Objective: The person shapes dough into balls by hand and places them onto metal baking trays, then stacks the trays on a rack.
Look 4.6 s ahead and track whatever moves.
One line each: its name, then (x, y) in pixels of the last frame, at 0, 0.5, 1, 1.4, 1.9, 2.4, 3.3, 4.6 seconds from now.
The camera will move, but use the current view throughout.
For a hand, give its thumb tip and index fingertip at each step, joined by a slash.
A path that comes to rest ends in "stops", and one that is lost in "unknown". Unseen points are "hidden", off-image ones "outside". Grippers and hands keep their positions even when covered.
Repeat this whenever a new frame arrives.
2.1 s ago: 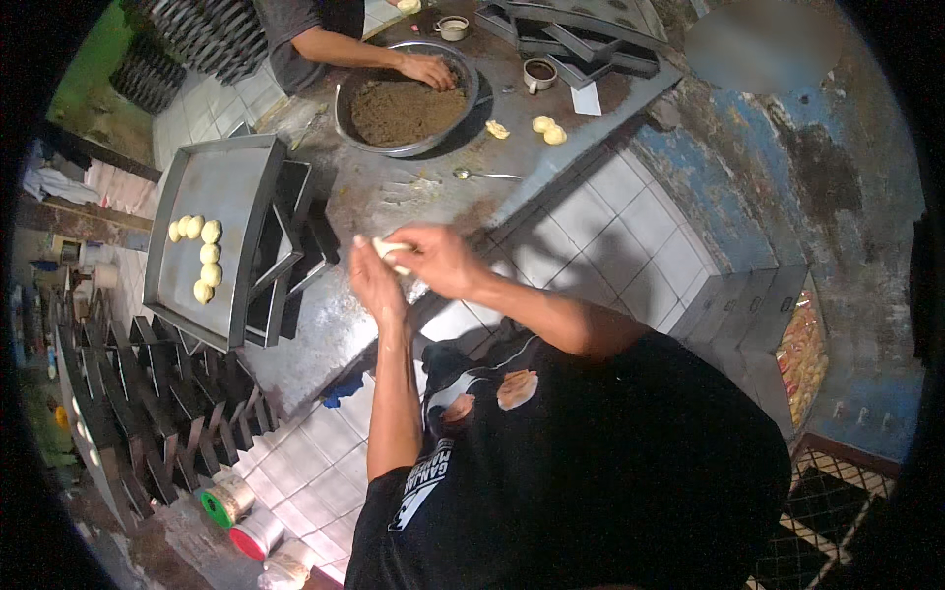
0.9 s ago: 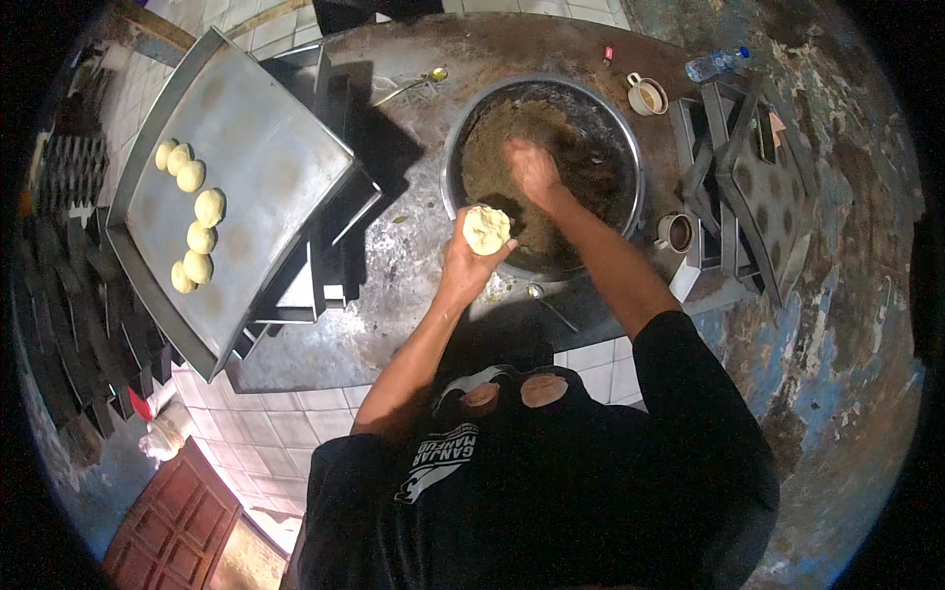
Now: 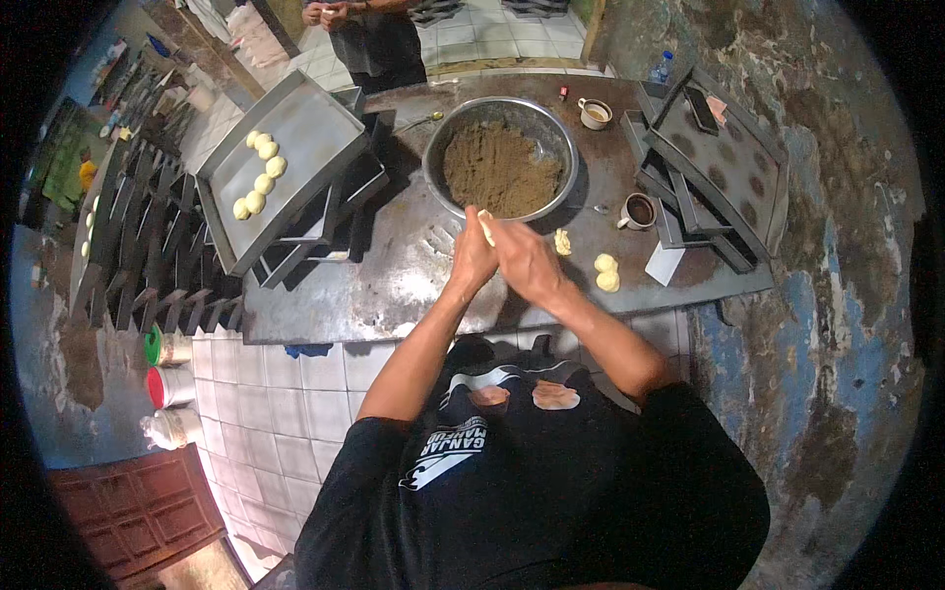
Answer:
pale yellow dough ball: (486, 227) (441, 270) (321, 221) (326, 146) (316, 148) stops
pale yellow dough ball: (276, 165) (276, 165) (276, 165) (276, 165) (276, 165) (276, 165) (407, 241) (428, 191)
left hand: (512, 239)/(488, 212) (465, 265)/(443, 233) (312, 202)/(323, 188) (265, 235)/(259, 221) (276, 238)/(271, 221) (316, 296)/(314, 283) (386, 218)/(406, 233) (462, 211)/(446, 194)
right hand: (499, 236)/(498, 210) (458, 265)/(443, 231) (320, 192)/(311, 210) (326, 153)/(325, 139) (309, 115)/(317, 113) (315, 162)/(323, 175) (412, 254)/(411, 232) (480, 195)/(477, 191)

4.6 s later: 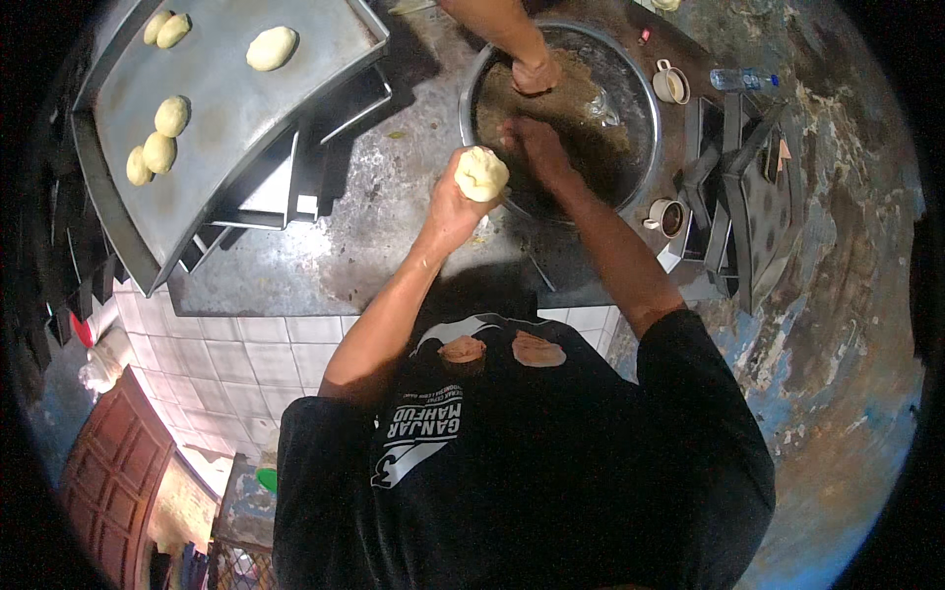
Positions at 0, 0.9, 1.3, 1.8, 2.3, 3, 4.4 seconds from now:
pale yellow dough ball: (480, 174) (555, 284) (493, 347) (346, 358) (214, 121) (207, 119) (207, 119)
pale yellow dough ball: (173, 115) (173, 115) (173, 115) (173, 115) (173, 115) (188, 114) (488, 171)
left hand: (507, 194)/(486, 157) (574, 284)/(558, 249) (523, 342)/(512, 297) (290, 354)/(324, 275) (169, 281)/(151, 254) (157, 298)/(146, 279) (516, 198)/(495, 144)
right hand: (510, 139)/(504, 128) (591, 306)/(603, 275) (527, 335)/(527, 305) (338, 359)/(333, 321) (213, 121)/(215, 73) (188, 104)/(171, 65) (533, 74)/(526, 61)

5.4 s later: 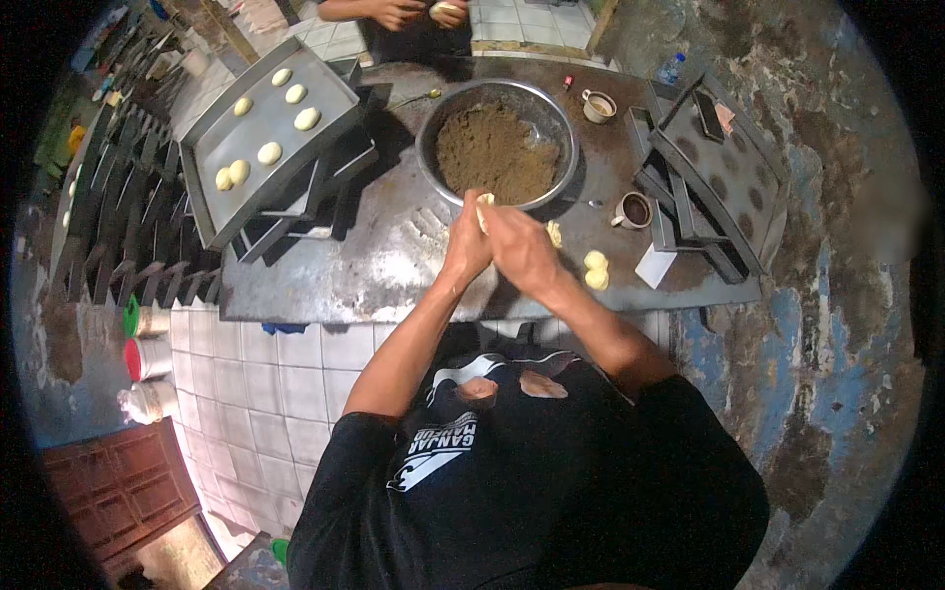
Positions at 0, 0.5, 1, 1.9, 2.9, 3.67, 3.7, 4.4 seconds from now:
pale yellow dough ball: (484, 211) (405, 263) (271, 216) (247, 133) stops
pale yellow dough ball: (239, 171) (239, 171) (239, 171) (242, 175) (425, 268) (436, 176) (438, 174) (459, 228)
left hand: (507, 226)/(486, 197) (423, 251)/(405, 219) (248, 202)/(253, 190) (210, 261)/(211, 251) (440, 265)/(438, 247) (458, 186)/(443, 168) (458, 184)/(443, 167) (479, 220)/(474, 210)
right hand: (492, 220)/(492, 196) (412, 261)/(404, 253) (253, 192)/(251, 203) (251, 166)/(248, 155) (432, 252)/(427, 242) (482, 166)/(479, 169) (481, 162)/(478, 162) (469, 227)/(477, 199)

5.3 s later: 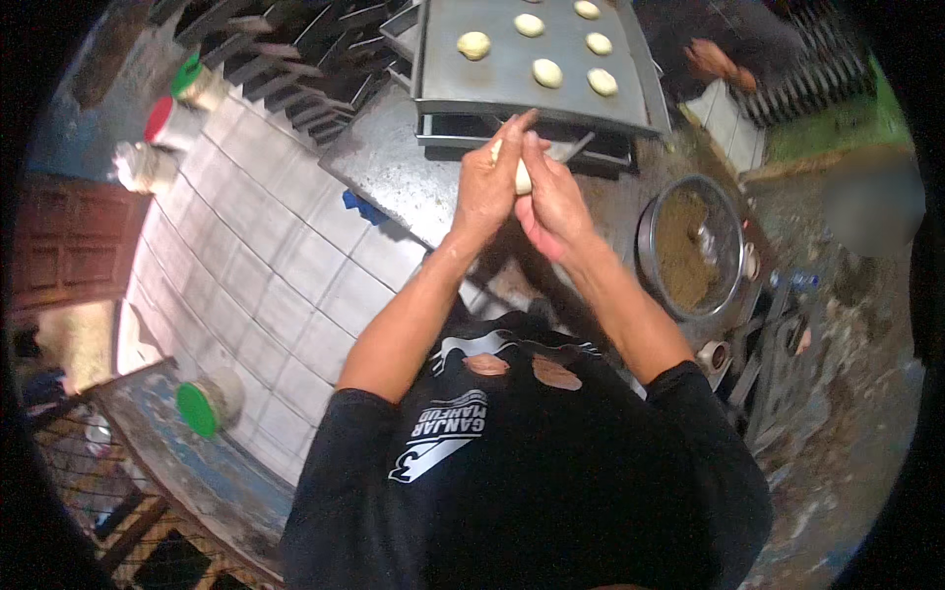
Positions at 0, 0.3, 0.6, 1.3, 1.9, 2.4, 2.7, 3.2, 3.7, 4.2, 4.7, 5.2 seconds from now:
pale yellow dough ball: (517, 171) (485, 7) (480, 11) (470, 20) stops
pale yellow dough ball: (472, 46) (472, 46) (472, 46) (486, 130) (639, 327) (639, 256) (638, 248) (647, 237) (659, 307) (641, 334) (579, 356) (579, 298)
left hand: (517, 131)/(528, 120) (398, 102)/(386, 80) (334, 156)/(330, 134) (476, 122)/(488, 118) (625, 309)/(619, 305) (648, 287)/(654, 250) (647, 268)/(650, 238) (658, 259)/(659, 228) (667, 329)/(673, 296) (657, 359)/(663, 305) (598, 357)/(587, 360) (605, 312)/(602, 271)
right hand: (531, 134)/(501, 143) (465, 13)/(486, 6) (463, 26)/(468, 15) (489, 132)/(507, 114) (647, 338)/(659, 322) (664, 249)/(665, 239) (655, 249)/(652, 236) (681, 254)/(678, 243) (669, 322)/(683, 304) (660, 348)/(668, 333) (663, 339)/(665, 332) (601, 296)/(596, 278)

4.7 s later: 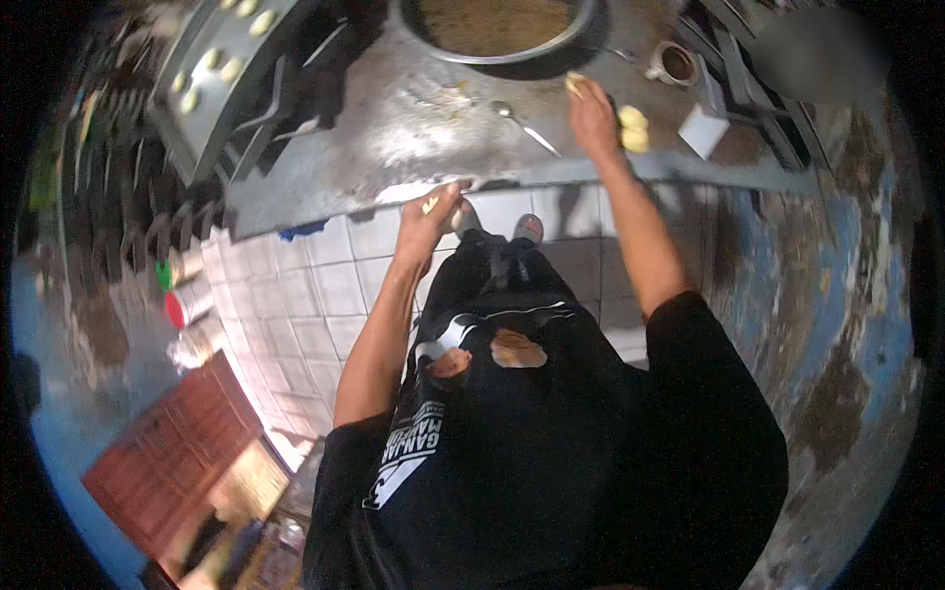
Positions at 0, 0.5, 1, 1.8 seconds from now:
pale yellow dough ball: (433, 204) (326, 181) (201, 177) (180, 149)
left hand: (446, 188)/(463, 196) (348, 166)/(336, 138) (176, 181)/(184, 161) (203, 169)/(210, 166)
right hand: (562, 99)/(562, 90) (322, 165)/(309, 158) (183, 167)/(195, 170) (176, 138)/(171, 114)

